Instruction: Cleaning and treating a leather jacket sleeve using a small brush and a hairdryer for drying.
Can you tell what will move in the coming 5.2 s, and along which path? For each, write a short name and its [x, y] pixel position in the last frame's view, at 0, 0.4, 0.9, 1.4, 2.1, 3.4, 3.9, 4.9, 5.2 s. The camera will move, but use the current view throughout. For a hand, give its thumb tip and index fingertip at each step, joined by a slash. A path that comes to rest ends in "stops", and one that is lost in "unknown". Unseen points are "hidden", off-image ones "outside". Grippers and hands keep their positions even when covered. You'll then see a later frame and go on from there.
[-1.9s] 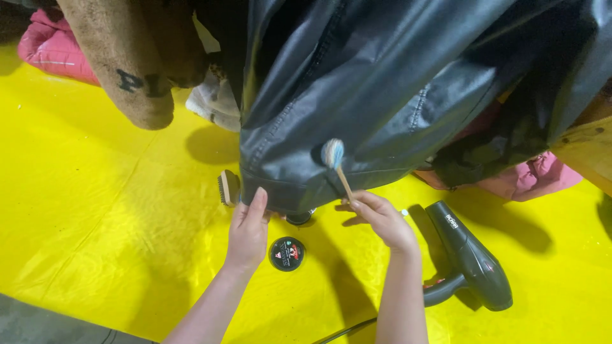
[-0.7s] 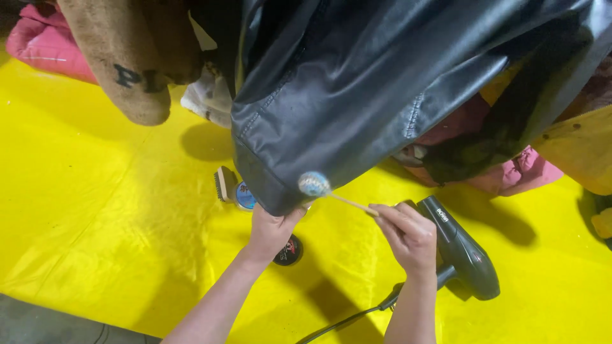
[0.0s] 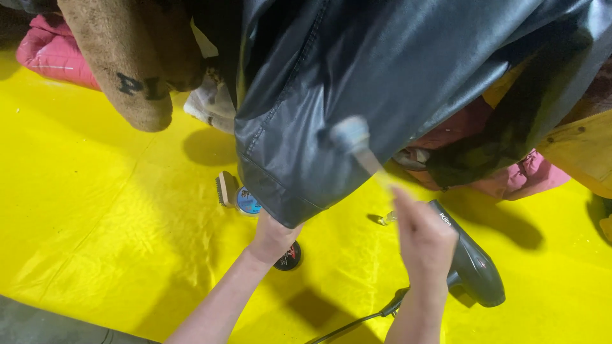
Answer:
wooden swab brush with blue-white tip: [367, 159] [341, 173] [407, 176] [322, 227] [390, 193] [353, 194] [323, 170] [304, 165] [365, 138]
black leather jacket: [378, 81] [372, 79] [361, 89] [363, 84] [374, 92] [391, 78] [388, 83] [384, 91] [386, 83]
left hand: [306, 201]/[309, 195] [309, 198]/[310, 191] [290, 180]/[302, 181] [280, 177]/[292, 178] [325, 201]/[321, 181] [246, 180]/[265, 164] [237, 184]/[249, 180] [246, 197]/[256, 191] [243, 197]/[255, 192]
right hand: [391, 208]/[391, 192] [392, 206]/[387, 194] [407, 218]/[401, 208] [349, 243]/[349, 240] [427, 212]/[425, 208] [375, 220]/[372, 215] [335, 202]/[335, 195] [311, 202]/[306, 200] [344, 182]/[335, 179]

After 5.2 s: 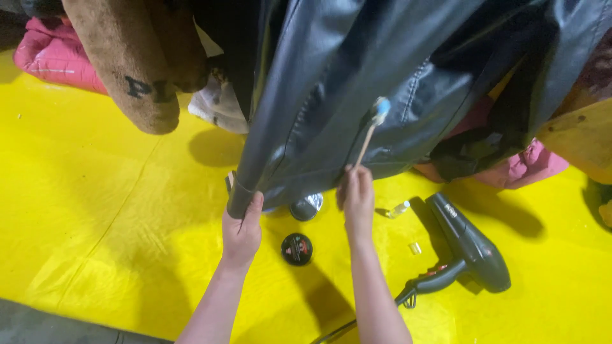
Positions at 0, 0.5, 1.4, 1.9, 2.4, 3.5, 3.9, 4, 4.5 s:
wooden swab brush with blue-white tip: [370, 133] [343, 151] [362, 133] [351, 131] [359, 113] [325, 189] [330, 223] [329, 223] [348, 193]
black leather jacket: [392, 79] [389, 77] [389, 84] [388, 80] [391, 81] [377, 91] [375, 107] [375, 107] [382, 98]
left hand: [255, 194]/[267, 189] [255, 194]/[267, 191] [254, 190]/[266, 189] [257, 192]/[268, 181] [272, 200]/[277, 184] [259, 185]/[268, 167] [253, 181]/[261, 166] [251, 182]/[259, 166] [248, 183]/[253, 165]
right hand: [351, 177]/[342, 174] [329, 191]/[323, 189] [341, 174]/[336, 172] [337, 173]/[335, 166] [346, 171]/[343, 161] [336, 223]/[334, 216] [352, 246]/[351, 241] [352, 246]/[351, 241] [369, 216]/[360, 208]

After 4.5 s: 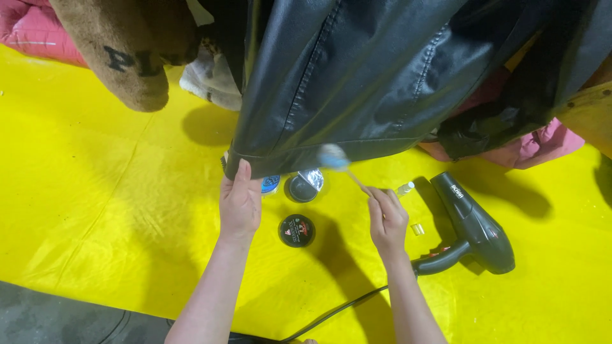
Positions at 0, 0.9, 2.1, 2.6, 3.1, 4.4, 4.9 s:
wooden swab brush with blue-white tip: [349, 173] [361, 80] [408, 2] [400, 59] [364, 100] [335, 135] [338, 166]
black leather jacket: [387, 67] [379, 56] [386, 55] [387, 52] [394, 47] [394, 46] [380, 69]
left hand: [242, 163]/[247, 144] [238, 161]/[242, 140] [237, 162]/[244, 142] [241, 161]/[251, 148] [244, 164]/[251, 150] [245, 166]/[258, 158] [242, 166]/[253, 151]
right hand: [370, 196]/[362, 189] [381, 117]/[378, 116] [415, 59]/[416, 46] [398, 109]/[394, 103] [350, 147]/[346, 149] [330, 172]/[325, 174] [345, 200]/[341, 199]

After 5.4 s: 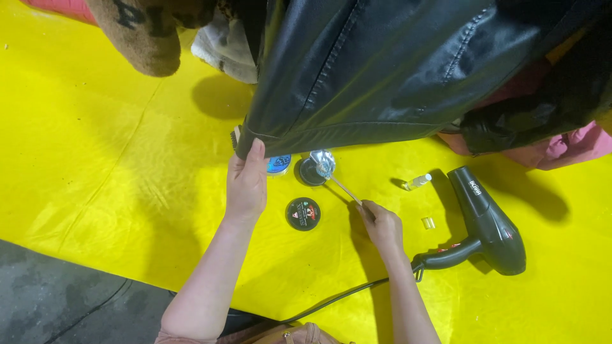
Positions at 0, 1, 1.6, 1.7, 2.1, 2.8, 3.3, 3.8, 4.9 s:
wooden swab brush with blue-white tip: [339, 185] [395, 110] [388, 84] [366, 98] [352, 113] [380, 97] [396, 97] [376, 104] outside
black leather jacket: [406, 55] [418, 39] [422, 37] [419, 40] [423, 37] [426, 33] [434, 36] [447, 38] [439, 31]
left hand: [257, 140]/[271, 129] [252, 149]/[264, 132] [255, 148]/[271, 135] [255, 149]/[271, 134] [254, 151]/[270, 136] [260, 150]/[274, 136] [289, 156]/[301, 146] [307, 162]/[312, 154] [303, 97]/[302, 93]
right hand: [358, 208]/[362, 203] [378, 154]/[368, 149] [377, 148]/[367, 134] [378, 151]/[367, 136] [349, 161]/[345, 154] [357, 157]/[353, 142] [367, 152]/[361, 144] [338, 157]/[348, 138] [445, 38]/[432, 32]

